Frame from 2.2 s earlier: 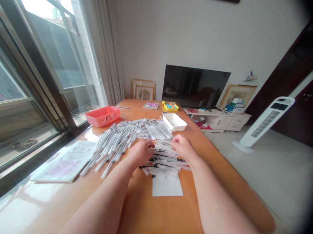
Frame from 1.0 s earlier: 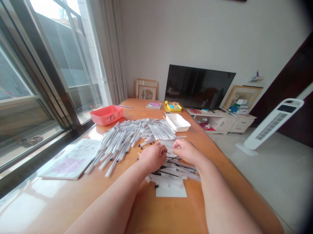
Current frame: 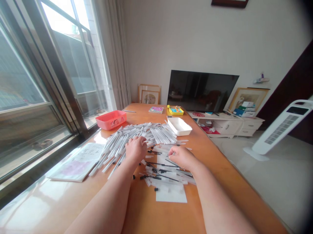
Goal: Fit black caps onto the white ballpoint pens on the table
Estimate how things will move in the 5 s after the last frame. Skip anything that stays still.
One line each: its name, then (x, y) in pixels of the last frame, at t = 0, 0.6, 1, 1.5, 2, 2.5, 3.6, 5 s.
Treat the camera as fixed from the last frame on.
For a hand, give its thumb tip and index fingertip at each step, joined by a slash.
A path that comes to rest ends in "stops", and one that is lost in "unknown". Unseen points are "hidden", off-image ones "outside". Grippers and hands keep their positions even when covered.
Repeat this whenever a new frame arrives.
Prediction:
left hand: (145, 143)/(146, 142) (135, 137)/(134, 135) (142, 137)/(142, 135) (159, 140)/(157, 135) (150, 136)/(153, 134) (146, 138)/(148, 135) (163, 146)/(161, 147) (160, 147)/(155, 152)
right hand: (172, 158)/(171, 158) (172, 158)/(170, 157) (171, 152)/(170, 154) (170, 147)/(170, 150) (169, 146)/(168, 149) (169, 145)/(168, 147) (178, 134)/(176, 145) (171, 140)/(171, 148)

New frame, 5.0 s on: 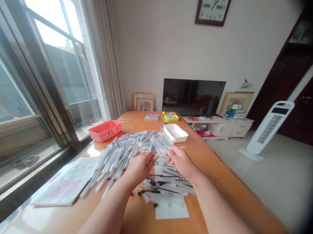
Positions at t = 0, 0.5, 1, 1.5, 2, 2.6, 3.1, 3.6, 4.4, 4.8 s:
white ballpoint pen: (162, 153) (162, 155) (163, 155) (162, 155) (161, 156) (152, 152) (152, 154) (151, 151) (154, 159) (161, 157)
left hand: (157, 158)/(152, 163) (158, 160)/(154, 161) (158, 158)/(153, 165) (156, 158)/(154, 167) (153, 153)/(156, 157) (152, 149)/(154, 148) (153, 148)/(152, 152) (152, 147)/(154, 147) (147, 145)/(148, 148) (149, 147)/(149, 146)
right hand: (168, 150)/(169, 157) (166, 151)/(167, 157) (170, 147)/(167, 157) (167, 154)/(166, 158) (166, 158)/(164, 160) (155, 161)/(157, 170) (155, 162)/(160, 169) (155, 160)/(159, 171) (158, 166)/(160, 164) (164, 154)/(165, 156)

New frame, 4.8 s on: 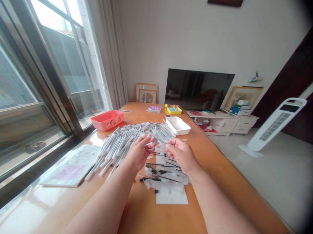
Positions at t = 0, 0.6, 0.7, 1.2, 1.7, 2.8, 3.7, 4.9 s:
white ballpoint pen: (163, 147) (179, 145) (185, 142) (185, 140) (166, 147) hidden hidden hidden
white ballpoint pen: hidden hidden hidden hidden hidden (175, 141) (176, 141) (164, 146)
left hand: (151, 137)/(151, 137) (143, 136)/(141, 136) (144, 136)/(142, 136) (157, 150)/(157, 145) (149, 146)/(149, 148) (167, 149)/(164, 154) (169, 146)/(166, 150) (160, 140)/(161, 138)
right hand: (167, 145)/(167, 146) (187, 134)/(190, 137) (194, 133)/(197, 136) (197, 133)/(199, 136) (173, 153)/(175, 153) (172, 138)/(174, 144) (173, 137)/(174, 141) (167, 154)/(166, 158)

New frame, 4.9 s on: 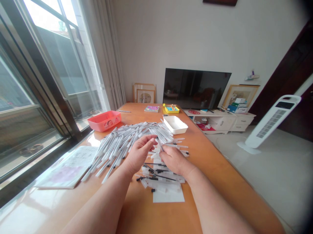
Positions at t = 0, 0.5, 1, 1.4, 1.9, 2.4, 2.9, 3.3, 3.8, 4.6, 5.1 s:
white ballpoint pen: (160, 145) (157, 142) (160, 140) (161, 140) (160, 141) (161, 141) (161, 141) (162, 142) (162, 142) (166, 142) (172, 141)
left hand: (155, 140)/(157, 137) (146, 136)/(146, 135) (148, 136)/(146, 142) (149, 137)/(147, 146) (146, 136)/(143, 148) (149, 138)/(147, 149) (149, 137)/(146, 151) (151, 138)/(149, 150) (150, 138)/(148, 151) (155, 146)/(151, 149) (145, 151)/(142, 154)
right hand: (163, 154)/(163, 157) (165, 140)/(162, 151) (169, 138)/(169, 145) (172, 135)/(172, 142) (168, 139)/(171, 143) (170, 140)/(171, 141) (171, 140)/(171, 140) (171, 140)/(172, 140) (172, 141)/(173, 139) (177, 138)/(180, 139) (182, 140)/(184, 141)

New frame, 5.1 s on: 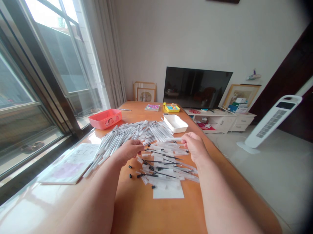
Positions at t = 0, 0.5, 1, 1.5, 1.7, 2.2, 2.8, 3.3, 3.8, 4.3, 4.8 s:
white ballpoint pen: (172, 139) (159, 151) hidden hidden hidden hidden hidden hidden hidden hidden hidden
white ballpoint pen: hidden hidden hidden hidden hidden hidden (170, 138) (169, 138) (170, 139) (157, 140) (154, 142)
left hand: (145, 149)/(143, 151) (145, 155)/(144, 156) (144, 149)/(143, 149) (128, 141)/(127, 140) (132, 146)/(131, 145) (136, 141)/(136, 144) (160, 146)/(157, 150) (160, 143)/(161, 152) (160, 147)/(156, 152) (154, 137)/(155, 134) (148, 135)/(149, 135)
right hand: (183, 138)/(184, 139) (168, 153)/(168, 152) (170, 150)/(170, 150) (162, 156)/(160, 158) (166, 155)/(165, 157) (164, 145)/(165, 149) (168, 134)/(166, 139) (169, 134)/(167, 138) (173, 132)/(171, 138) (159, 147)/(164, 153) (159, 146)/(162, 155)

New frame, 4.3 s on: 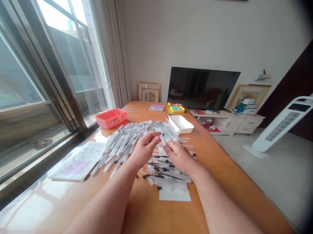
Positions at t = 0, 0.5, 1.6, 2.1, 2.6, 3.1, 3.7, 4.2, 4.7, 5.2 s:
white ballpoint pen: (164, 140) (160, 142) (161, 145) (164, 145) (164, 145) (164, 145) (166, 146) (170, 148) (197, 141) (171, 145)
left hand: (161, 137)/(162, 135) (155, 135)/(156, 135) (155, 137)/(151, 146) (155, 137)/(151, 147) (155, 138)/(151, 147) (156, 138)/(152, 149) (159, 143)/(157, 146) (156, 142)/(154, 144) (144, 139)/(143, 138) (131, 141)/(132, 139)
right hand: (165, 147)/(170, 154) (166, 146)/(168, 155) (167, 148)/(166, 150) (167, 148)/(167, 148) (167, 149)/(168, 149) (168, 147)/(168, 148) (170, 149)/(170, 148) (178, 139)/(180, 139) (207, 129)/(209, 134) (178, 142)/(180, 145)

